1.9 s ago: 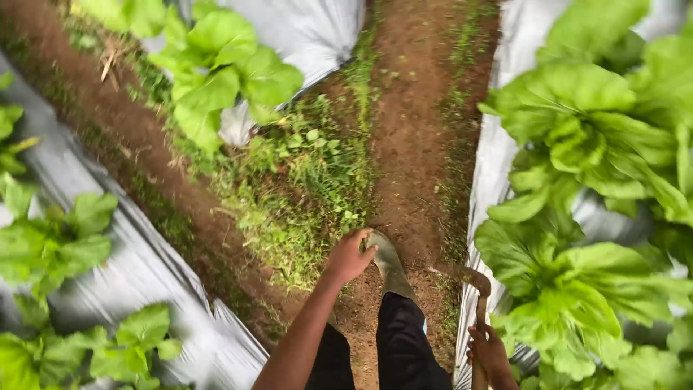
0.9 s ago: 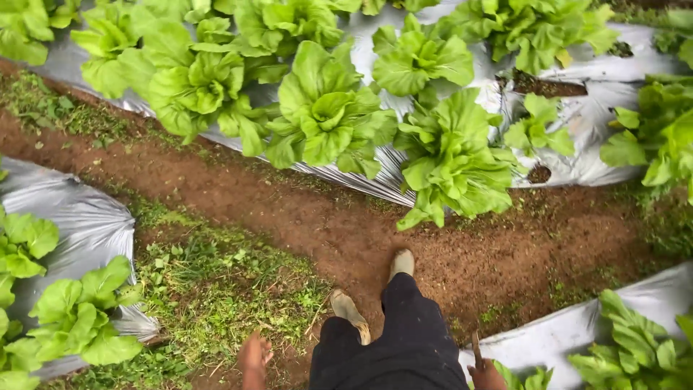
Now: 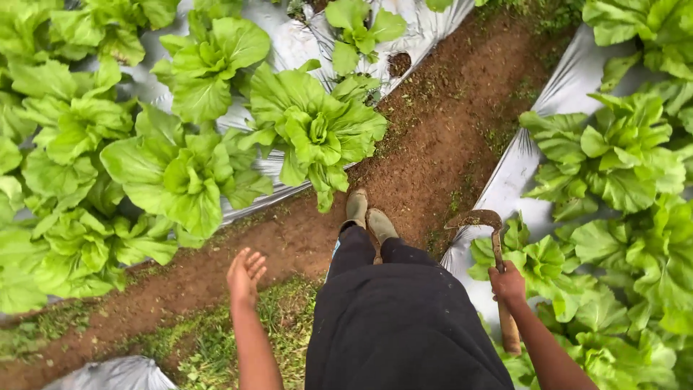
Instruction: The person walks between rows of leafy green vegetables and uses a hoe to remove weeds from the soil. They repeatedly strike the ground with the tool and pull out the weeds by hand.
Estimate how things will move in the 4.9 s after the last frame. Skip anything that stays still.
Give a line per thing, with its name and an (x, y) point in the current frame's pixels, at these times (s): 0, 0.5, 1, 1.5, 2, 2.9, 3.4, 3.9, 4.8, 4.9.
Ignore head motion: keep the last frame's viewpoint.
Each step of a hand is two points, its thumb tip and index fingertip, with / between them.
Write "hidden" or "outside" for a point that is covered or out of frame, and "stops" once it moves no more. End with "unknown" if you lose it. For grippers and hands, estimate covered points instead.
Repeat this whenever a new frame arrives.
curved hand hoe with wooden handle: (498, 253) (474, 291) (501, 278) (595, 171) (645, 130) outside outside outside outside outside
left hand: (245, 252)/(249, 249) (279, 193)/(279, 196) (350, 110)/(350, 116) (416, 81)/(410, 94) (463, 21)/(452, 39) outside outside outside outside outside
right hand: (490, 268)/(496, 266) (465, 301)/(469, 301) (491, 283)/(492, 286) (585, 180)/(584, 183) (633, 134)/(627, 139) outside outside outside outside outside

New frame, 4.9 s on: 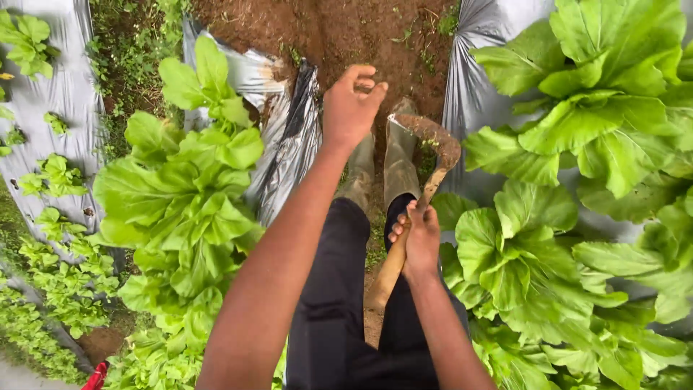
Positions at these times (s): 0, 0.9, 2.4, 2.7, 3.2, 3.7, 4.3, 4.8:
curved hand hoe with wooden handle: (429, 190) (383, 145) (356, 120) (376, 152) (452, 209) (436, 267) (355, 258) (326, 243)
small weed sprig with thin stem: hidden (419, 20) (408, 45) (389, 39) (430, 95) (467, 220) (495, 204) (422, 213)
left hand: (381, 85)/(372, 72) (399, 42)/(402, 18) (404, 48)/(407, 39) (395, 34)/(399, 27) (445, 89)/(446, 82) (487, 224)/(488, 223) (515, 226)/(513, 227) (426, 236)/(427, 235)
right hand: (410, 203)/(411, 208) (371, 162)/(372, 162) (360, 160)/(356, 157) (364, 169)/(364, 167) (443, 224)/(437, 216) (422, 277)/(424, 276) (347, 253)/(345, 251) (325, 246)/(318, 232)

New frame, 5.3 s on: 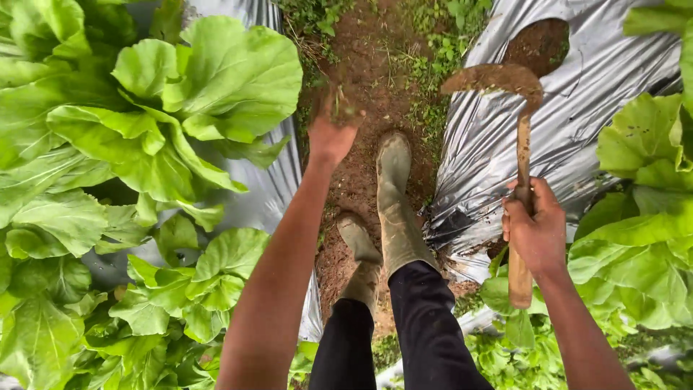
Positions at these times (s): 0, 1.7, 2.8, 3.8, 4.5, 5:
curved hand hoe with wooden handle: (523, 157) (514, 104) hidden (382, 80) (398, 74) (392, 73)
left hand: (361, 118)/(336, 93) (336, 62)/(333, 64) (337, 82)/(325, 65) (341, 77)/(338, 67) (351, 79)/(337, 53) (337, 86)/(320, 61)
right hand: (511, 201)/(506, 190) (501, 132)/(499, 135) unknown

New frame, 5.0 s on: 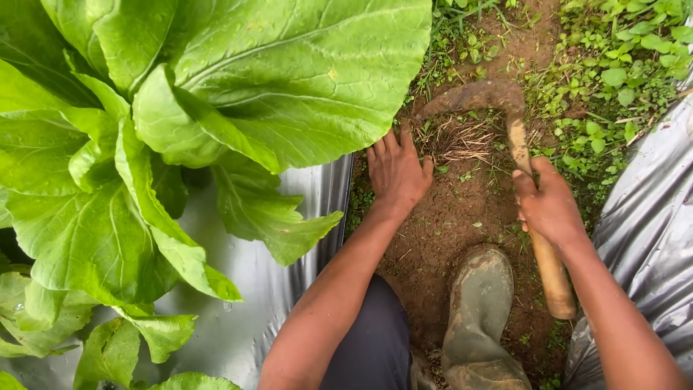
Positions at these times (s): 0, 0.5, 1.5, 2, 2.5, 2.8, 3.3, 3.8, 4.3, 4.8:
curved hand hoe with wooden handle: (520, 149) (517, 151) (546, 149) (523, 181) (626, 169) (615, 166) (549, 172) (534, 188) (524, 203) (557, 191)
clump of dry brown stalks: (462, 139) (462, 139) (462, 139) (478, 149) (446, 148) (445, 150) (445, 154) (445, 151) stops
left hand: (424, 162)/(405, 128) (415, 173)/(403, 144) (440, 170)/(434, 150) (448, 161)/(447, 137) (436, 155)/(443, 151) (463, 170)/(477, 148) (446, 156)/(441, 140) (443, 153)/(439, 139) (443, 149)/(442, 134) (446, 149)/(444, 135)
right hand: (521, 173)/(517, 175) (515, 178)/(510, 172) (530, 180)/(521, 179) (518, 204)/(515, 199) (594, 196)/(597, 187) (579, 194)/(589, 183) (524, 192)/(528, 181) (507, 205)/(511, 198) (501, 224)/(505, 212) (522, 213)/(526, 202)

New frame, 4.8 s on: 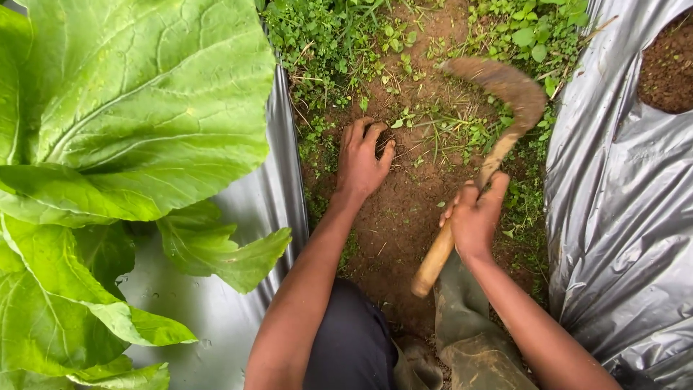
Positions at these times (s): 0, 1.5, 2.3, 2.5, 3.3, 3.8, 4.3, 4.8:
curved hand hoe with wooden handle: (494, 160) (492, 147) (499, 156) (465, 180) (560, 136) (576, 149) (549, 187) (526, 166)
clump of dry brown stalks: (383, 142) hidden hidden hidden (371, 149) stops
left hand: (388, 143)/(384, 129) (403, 151)/(402, 125) (397, 142)/(393, 118) (398, 144)/(396, 117) (446, 131)/(445, 112) (431, 127)/(440, 118) (423, 138)/(438, 123) (411, 126)/(417, 126)
right hand: (468, 188)/(470, 177) (470, 175)/(467, 164) (475, 186)/(472, 175) (459, 203)/(453, 195) (535, 176)/(538, 163) (549, 195)/(553, 189) (543, 219)/(548, 214) (524, 195)/(520, 185)

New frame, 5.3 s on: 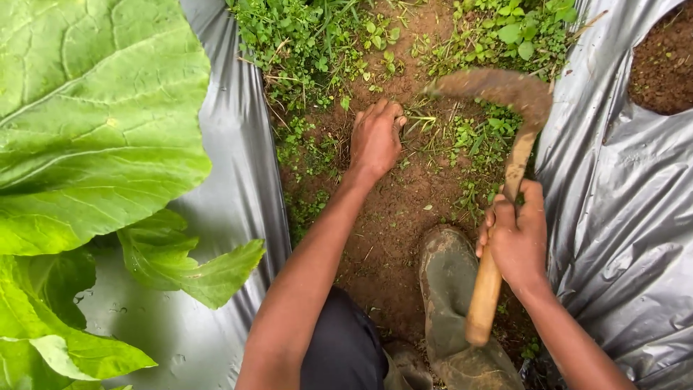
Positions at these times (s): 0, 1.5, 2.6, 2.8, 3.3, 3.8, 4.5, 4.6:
curved hand hoe with wooden handle: (518, 165) (652, 131) (535, 153) (539, 149) (527, 155) (529, 158) (540, 180) (544, 173)
tuft of green grassy weeds: (416, 120) (421, 125) (382, 118) hidden hidden hidden hidden hidden
left hand: (393, 124)/(401, 123) (414, 127)/(409, 104) (377, 124)/(385, 114) (379, 149)/(389, 138) (375, 139)/(391, 114) (406, 146)/(393, 142) (399, 145)/(410, 135) (400, 145)/(410, 134)
right hand: (498, 199)/(494, 188) (618, 180)/(634, 166) (517, 189)/(523, 181) (520, 186)/(527, 177) (510, 189)/(517, 182) (510, 190)/(517, 183) (527, 211)/(527, 203) (527, 209)/(529, 200)

